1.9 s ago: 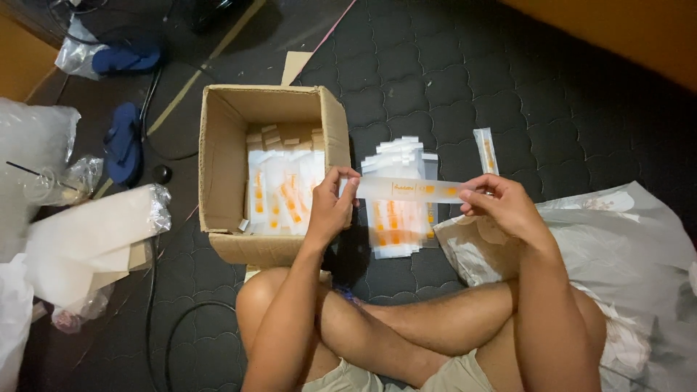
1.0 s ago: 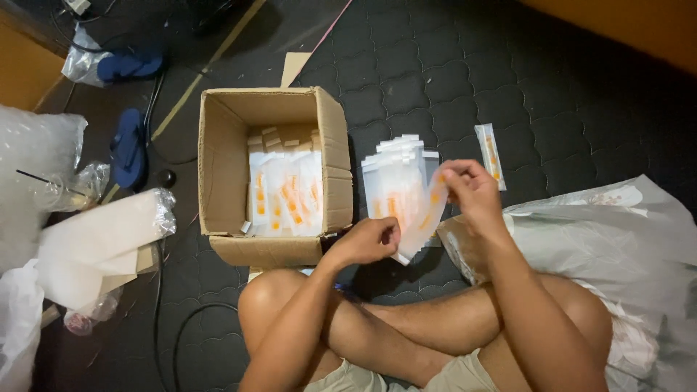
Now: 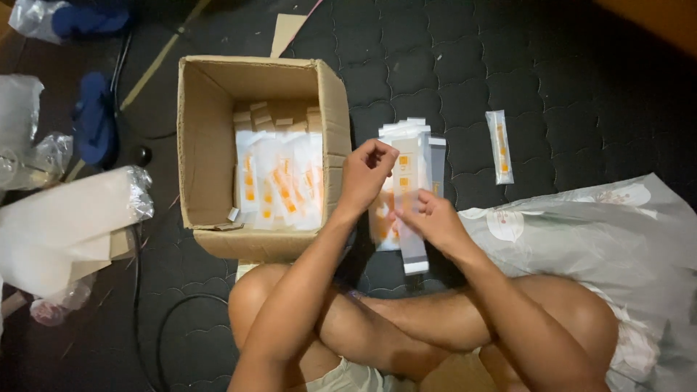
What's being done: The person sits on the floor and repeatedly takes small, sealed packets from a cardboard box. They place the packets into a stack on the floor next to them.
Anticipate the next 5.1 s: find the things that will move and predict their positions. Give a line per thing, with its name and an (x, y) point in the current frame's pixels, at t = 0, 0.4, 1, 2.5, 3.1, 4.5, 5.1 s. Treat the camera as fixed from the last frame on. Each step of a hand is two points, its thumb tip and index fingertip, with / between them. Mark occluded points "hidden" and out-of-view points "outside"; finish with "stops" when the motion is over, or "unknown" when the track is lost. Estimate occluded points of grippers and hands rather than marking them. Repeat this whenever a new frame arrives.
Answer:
translucent packet with orange print: (409, 207) (395, 204) (393, 204) (469, 196) (459, 179) (441, 166) (448, 165)
left hand: (396, 154)/(397, 155) (391, 150)/(391, 151) (387, 149)/(387, 151) (404, 203)/(401, 199) (384, 187)/(389, 186) (363, 160)/(365, 157) (368, 164)/(372, 160)
right hand: (397, 211)/(397, 200) (393, 239)/(382, 230) (393, 242)/(380, 230) (430, 202)/(436, 193) (447, 180)/(450, 180) (477, 167)/(478, 167) (482, 163)/(488, 163)

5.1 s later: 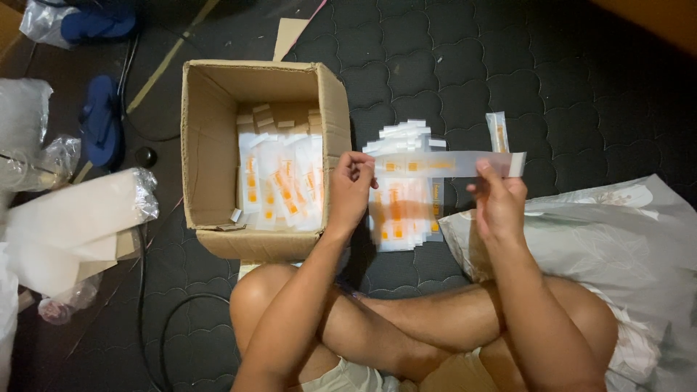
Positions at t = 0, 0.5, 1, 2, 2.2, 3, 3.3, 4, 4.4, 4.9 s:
translucent packet with orange print: (448, 164) (442, 196) (409, 211) (388, 200) (387, 198) (388, 200) (401, 215) (414, 217) (394, 211) (387, 206)
left hand: (368, 164)/(372, 160) (400, 196)/(406, 194) (400, 180)/(400, 178) (380, 152)/(379, 153) (379, 152)/(378, 152) (380, 157)/(371, 143) (390, 195)/(393, 186) (407, 187)/(407, 167) (393, 164)/(391, 161) (387, 156)/(387, 155)
right hand: (481, 162)/(487, 162) (445, 176)/(457, 164) (409, 202)/(414, 184) (393, 262)/(390, 240) (391, 261)/(390, 243) (392, 259)/(394, 256) (406, 239)/(411, 236) (429, 189)/(415, 186) (397, 218)/(394, 216) (391, 257)/(386, 260)

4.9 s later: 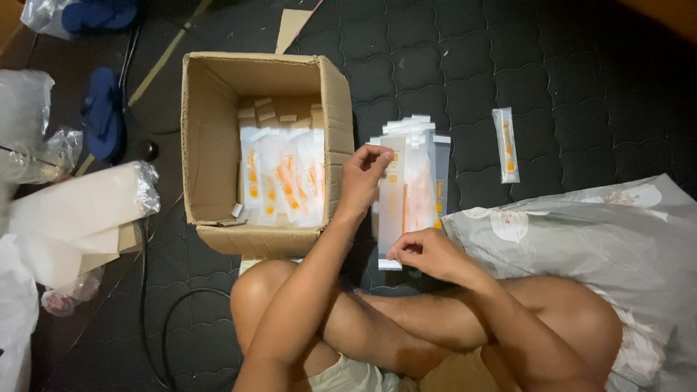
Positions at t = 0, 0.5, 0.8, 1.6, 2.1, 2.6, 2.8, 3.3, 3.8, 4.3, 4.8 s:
translucent packet with orange print: (391, 203) (391, 203) (394, 198) (459, 174) (474, 210) (446, 174) (446, 173) (444, 170) (445, 170) (455, 196) (415, 216)
left hand: (392, 152)/(392, 151) (393, 152)/(392, 151) (387, 148)/(388, 149) (404, 172)/(400, 170) (420, 201)/(428, 195) (373, 178)/(379, 175) (372, 175)/(378, 171) (370, 172)/(376, 168) (374, 170)/(379, 166) (408, 212)/(426, 198) (407, 165)/(404, 163)
right hand: (394, 255)/(390, 257) (396, 253)/(391, 258) (408, 249)/(399, 249) (479, 184)/(465, 186) (426, 198)/(430, 205) (480, 171)/(483, 177) (480, 171)/(485, 177) (485, 168)/(487, 176) (486, 169)/(490, 177) (472, 170)/(476, 171) (406, 210)/(406, 198)

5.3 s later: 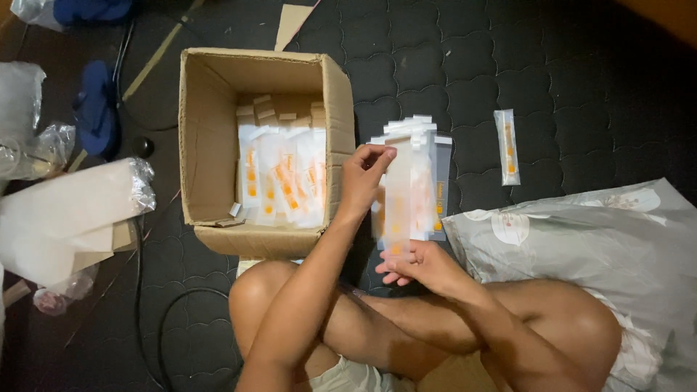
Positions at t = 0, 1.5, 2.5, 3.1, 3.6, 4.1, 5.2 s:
translucent packet with orange print: (397, 198) (441, 170) (435, 169) (434, 166) (433, 165) (457, 198) (400, 204)
left hand: (396, 152)/(392, 150) (376, 162)/(375, 162) (374, 170)/(372, 172) (375, 165)/(373, 167) (373, 162)/(372, 162) (415, 234)/(422, 222) (390, 145)/(390, 144)
right hand: (387, 264)/(384, 257) (497, 188)/(498, 185) (499, 177)/(501, 174) (495, 176)/(496, 174) (492, 177)/(494, 173) (491, 169)/(497, 160) (406, 256)/(406, 242)

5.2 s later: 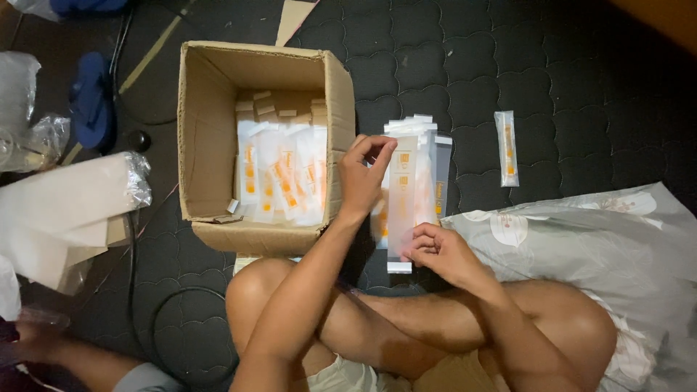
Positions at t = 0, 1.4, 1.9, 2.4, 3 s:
translucent packet with orange print: (402, 203) (419, 216) (429, 214) (401, 200) (392, 198)
left hand: (394, 142)/(394, 141) (406, 191)/(407, 190) (418, 187)/(426, 175) (401, 159)/(398, 156) (393, 158)/(392, 161)
right hand: (407, 255)/(407, 240) (435, 228)/(439, 221) (461, 193)/(434, 189) (406, 223)/(395, 219) (394, 250)/(383, 253)

